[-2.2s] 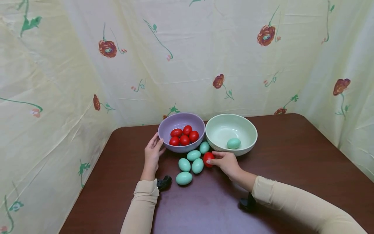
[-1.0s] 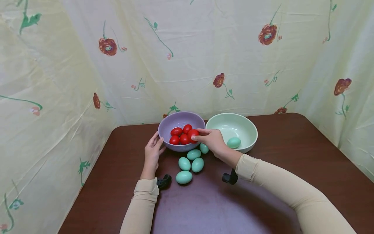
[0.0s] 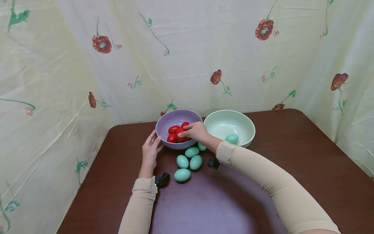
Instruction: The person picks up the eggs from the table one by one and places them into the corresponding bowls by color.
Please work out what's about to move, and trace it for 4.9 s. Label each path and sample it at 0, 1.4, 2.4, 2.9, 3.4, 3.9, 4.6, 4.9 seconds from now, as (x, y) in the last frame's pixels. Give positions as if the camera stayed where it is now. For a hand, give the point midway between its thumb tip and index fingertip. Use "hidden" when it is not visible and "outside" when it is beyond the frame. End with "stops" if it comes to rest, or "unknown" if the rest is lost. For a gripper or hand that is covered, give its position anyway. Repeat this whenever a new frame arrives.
mint green egg: (196, 162) (196, 162) (196, 162) (196, 163) (196, 163) (196, 165) (199, 149) (205, 134)
right hand: (180, 132) (186, 142) (199, 159) (196, 162) (194, 162) (194, 163) (198, 145) (206, 132)

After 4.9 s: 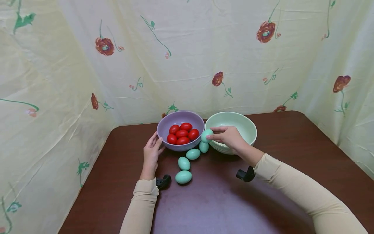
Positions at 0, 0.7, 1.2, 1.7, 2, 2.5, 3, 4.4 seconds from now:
mint green egg: (207, 136) (218, 128) (221, 129) (223, 131) (222, 132) (221, 131) hidden (224, 131)
right hand: (207, 133) (218, 126) (222, 126) (224, 127) (224, 129) (223, 128) (214, 127) (180, 174)

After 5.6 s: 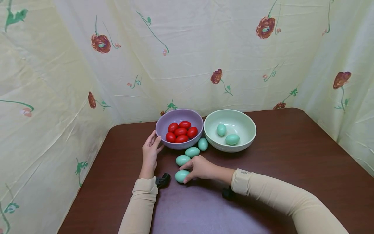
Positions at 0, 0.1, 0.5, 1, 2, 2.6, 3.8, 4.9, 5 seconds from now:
mint green egg: (183, 176) (183, 176) (185, 174) (188, 167) (201, 142) (213, 131) (218, 137) hidden hidden
right hand: (180, 179) (180, 179) (182, 174) (185, 167) (199, 142) (212, 130) (216, 136) (200, 136) (196, 141)

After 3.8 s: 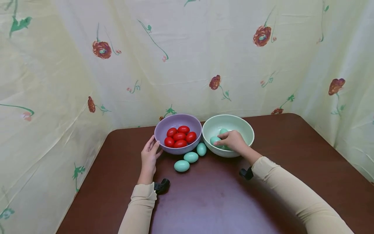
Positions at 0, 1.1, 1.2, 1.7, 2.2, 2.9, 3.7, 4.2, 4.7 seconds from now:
right hand: (215, 140) (199, 141) (195, 145) (189, 147) (184, 151) (178, 158) (178, 163) (179, 166) (182, 159)

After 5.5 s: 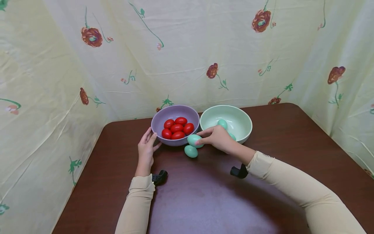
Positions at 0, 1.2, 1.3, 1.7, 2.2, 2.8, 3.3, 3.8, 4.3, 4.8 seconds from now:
mint green egg: (195, 140) (214, 122) (214, 122) (214, 120) (212, 124) (210, 125) (213, 128) stops
right hand: (194, 140) (215, 121) (215, 121) (214, 119) (211, 122) (210, 125) (210, 124) (201, 131) (194, 143) (190, 149)

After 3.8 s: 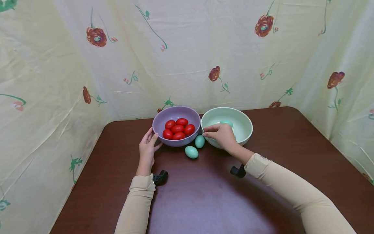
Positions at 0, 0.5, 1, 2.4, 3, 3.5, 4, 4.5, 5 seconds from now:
mint green egg: (192, 152) (192, 152) (191, 152) (196, 141) (205, 127) (209, 126) (210, 126) stops
right hand: (202, 132) (195, 144) (191, 149) (195, 140) (204, 125) (210, 122) (210, 124) stops

